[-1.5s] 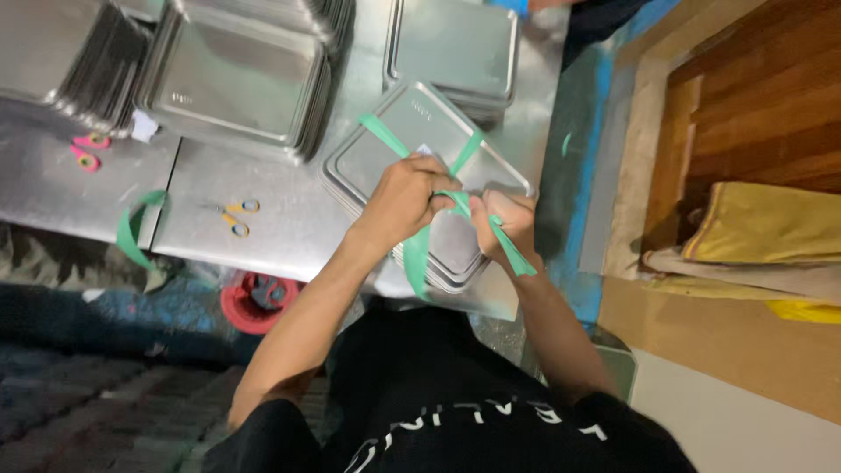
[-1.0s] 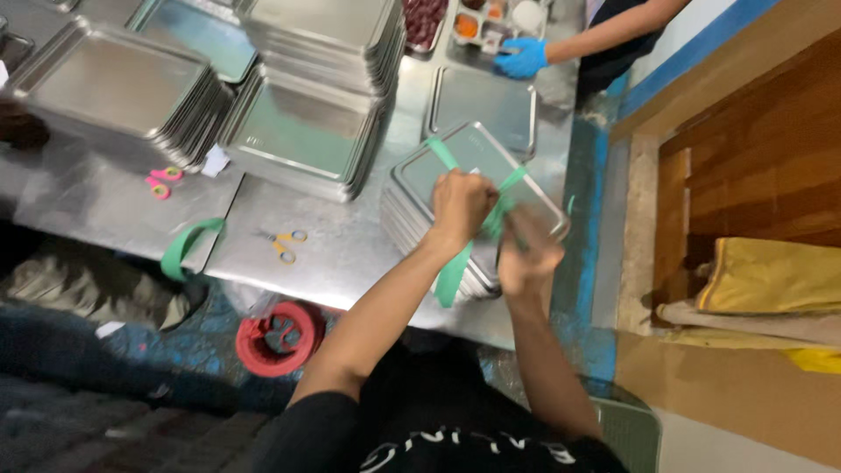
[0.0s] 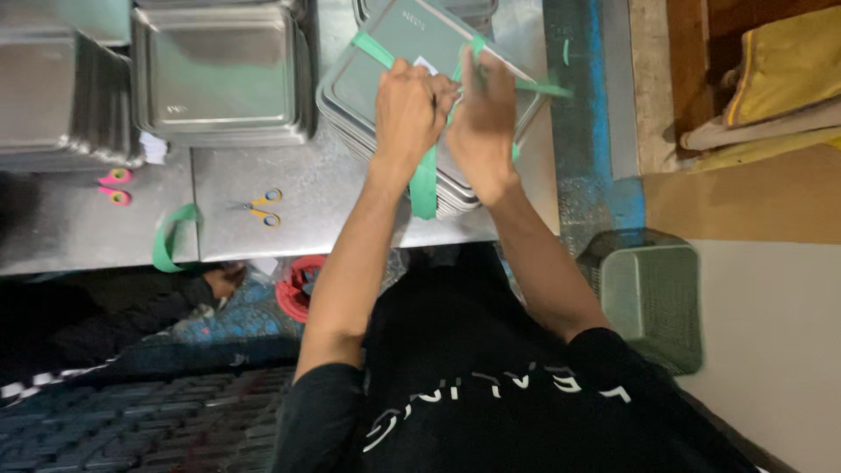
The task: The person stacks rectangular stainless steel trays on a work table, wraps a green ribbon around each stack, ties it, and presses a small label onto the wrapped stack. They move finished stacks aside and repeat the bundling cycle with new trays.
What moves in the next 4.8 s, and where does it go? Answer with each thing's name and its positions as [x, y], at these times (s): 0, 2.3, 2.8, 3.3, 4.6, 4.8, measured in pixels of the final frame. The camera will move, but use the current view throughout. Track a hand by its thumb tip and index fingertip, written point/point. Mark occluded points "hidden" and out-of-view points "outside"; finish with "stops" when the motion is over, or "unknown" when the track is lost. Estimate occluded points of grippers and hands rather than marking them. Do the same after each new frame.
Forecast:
ribbon-tied stack of steel trays: [431, 105] [396, 158] [392, 159] [377, 136] outside outside
knotted green ribbon: [453, 85] [392, 163] [400, 144] [388, 134] outside outside
left hand: [451, 91]/[452, 88] [455, 202]/[448, 211] [452, 156]/[446, 159] [480, 148]/[470, 145] [621, 415]/[614, 428] outside
right hand: [460, 102]/[464, 65] [401, 127]/[413, 128] unknown

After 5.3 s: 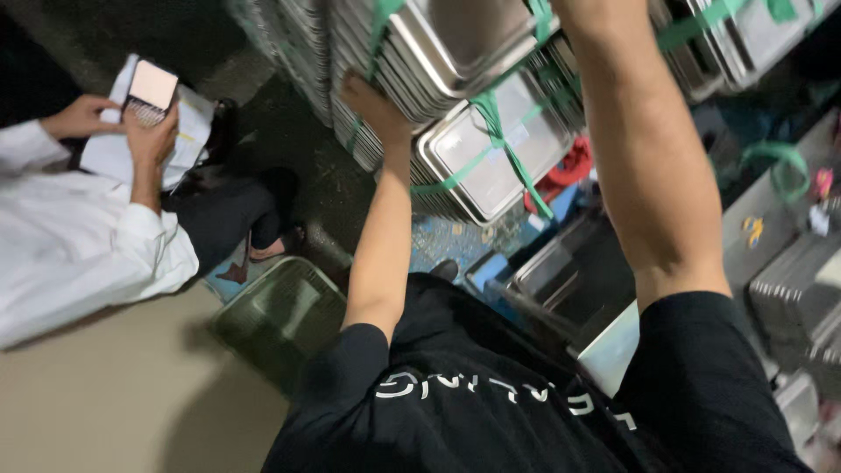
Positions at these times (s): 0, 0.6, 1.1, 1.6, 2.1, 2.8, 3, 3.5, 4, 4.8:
ribbon-tied stack of steel trays: [447, 46] outside hidden hidden hidden hidden hidden hidden hidden hidden
knotted green ribbon: [536, 18] outside hidden hidden hidden hidden hidden hidden hidden hidden
stack of lidded steel trays: hidden hidden hidden [755, 415] [735, 424] [685, 383] [693, 385] [747, 389] [735, 395] [735, 395]
left hand: [367, 65]/[345, 54] [379, 67]/[341, 60] [596, 300]/[602, 291] [764, 346]/[744, 335] [777, 402]/[746, 385] [715, 349]/[692, 328] [718, 356]/[686, 324] [752, 369]/[708, 323] [787, 257]/[792, 256] outside

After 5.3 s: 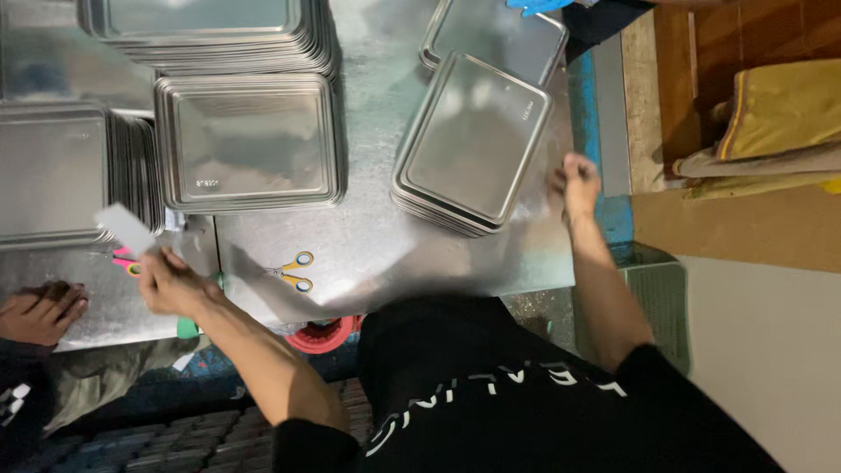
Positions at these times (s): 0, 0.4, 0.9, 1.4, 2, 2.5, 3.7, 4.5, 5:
stack of lidded steel trays: [470, 145] [470, 145] [458, 139] [458, 191] stops
lidded steel tray: [497, 33] [497, 28] [579, 93] [651, 143] [474, 132] [466, 166] [510, 182] stops
small white label: [126, 229] [327, 297] [512, 101] [440, 124] [531, 136] [535, 185] [637, 227] [638, 244] [640, 245]
left hand: [139, 251]/[142, 253] [316, 308]/[320, 315] [493, 109]/[482, 110] [429, 151]/[440, 152] [508, 121]/[493, 113] [514, 165]/[500, 170] [627, 217]/[624, 222] [649, 234]/[644, 228] [648, 229]/[636, 225]
right hand: [565, 148]/[570, 148] [523, 46]/[550, 42] [607, 109]/[625, 90] [702, 168]/[713, 128] [514, 67]/[495, 80] [509, 137]/[500, 137] [646, 224]/[651, 204] [658, 225]/[646, 229] [652, 227]/[644, 227]

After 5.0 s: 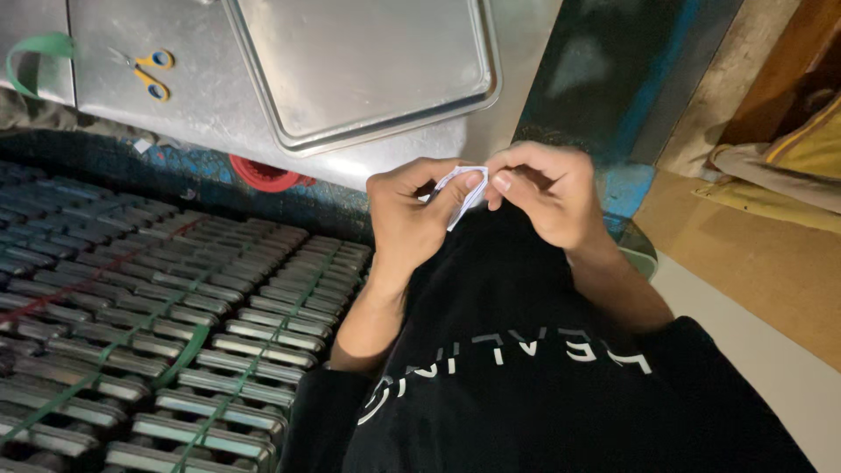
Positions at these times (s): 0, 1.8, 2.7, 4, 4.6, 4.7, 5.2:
lidded steel tray: hidden outside outside [379, 25] stops
small white label: [464, 192] [403, 113] [294, 195] [331, 422] [323, 337] [290, 306] [141, 300]
left hand: [477, 174]/[470, 164] [403, 83]/[410, 77] [283, 161]/[293, 150] [342, 403]/[324, 423] [325, 336]/[323, 336] [272, 331]/[276, 326] [172, 298]/[172, 296]
right hand: [494, 177]/[489, 174] outside [651, 20]/outside [344, 350]/[344, 346] [339, 307]/[339, 306] [325, 254]/[326, 253] [172, 133]/[152, 115]

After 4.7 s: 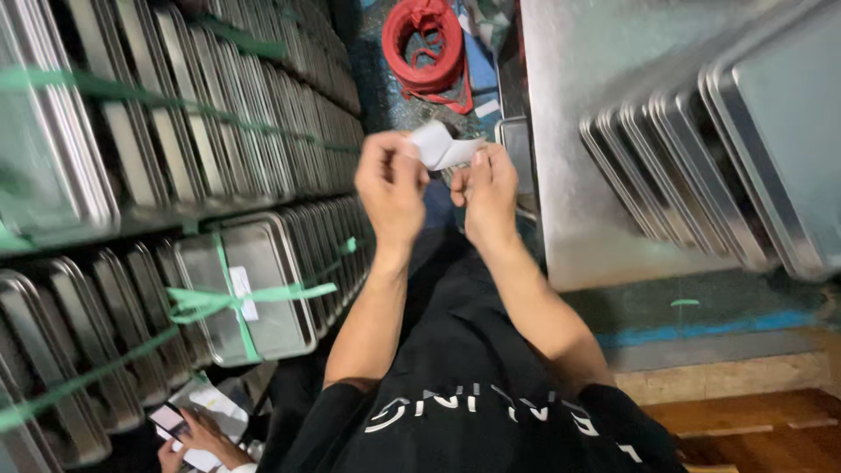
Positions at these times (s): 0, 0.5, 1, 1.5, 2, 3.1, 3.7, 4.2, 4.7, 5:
lidded steel tray: [788, 145] [788, 145] [788, 145] [788, 145] [840, 140] [802, 124] stops
small white label: [431, 145] outside outside outside [832, 137] stops
long green ribbon: outside outside outside outside outside outside outside [505, 149] [434, 48] outside
left hand: [407, 137]/[410, 139] outside outside outside [805, 66]/outside outside [430, 147]/[424, 157] [395, 187]/[384, 184] [313, 3]/[304, 2] outside
right hand: [473, 154]/[471, 154] outside [710, 35]/[698, 35] outside outside [516, 133]/[507, 140] outside outside [492, 144]/[495, 150] outside

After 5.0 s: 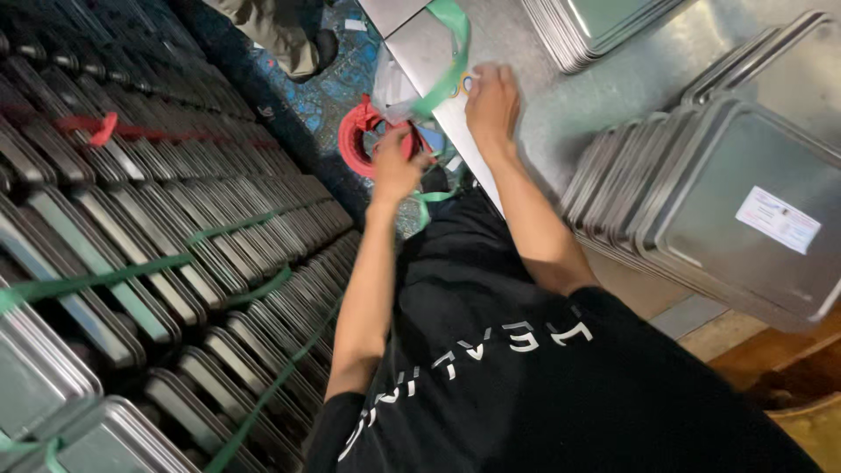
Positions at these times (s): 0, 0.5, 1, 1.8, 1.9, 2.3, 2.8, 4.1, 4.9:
long green ribbon: [431, 99] [427, 74] [360, 52] [282, 106] [283, 102] [490, 137] [605, 282] [601, 120] [554, 144]
green ribbon supply end: hidden hidden hidden [415, 27] [405, 21] [464, 20] stops
yellow-handled scissors: [464, 84] [457, 89] [439, 124] outside outside [480, 60] stops
left hand: [426, 152]/[404, 125] [422, 90]/[414, 81] [386, 19]/[384, 36] [234, 43]/[249, 68] [235, 41]/[250, 69] [461, 107]/[467, 115] [348, 6]/[372, 42] [574, 120]/[559, 113] [542, 109]/[535, 122]
right hand: [477, 81]/[477, 72] [454, 92]/[465, 81] [436, 125]/[434, 117] outside [428, 10]/[454, 3] [447, 168]/[436, 177] outside [708, 199]/[701, 199] [664, 234]/[663, 227]

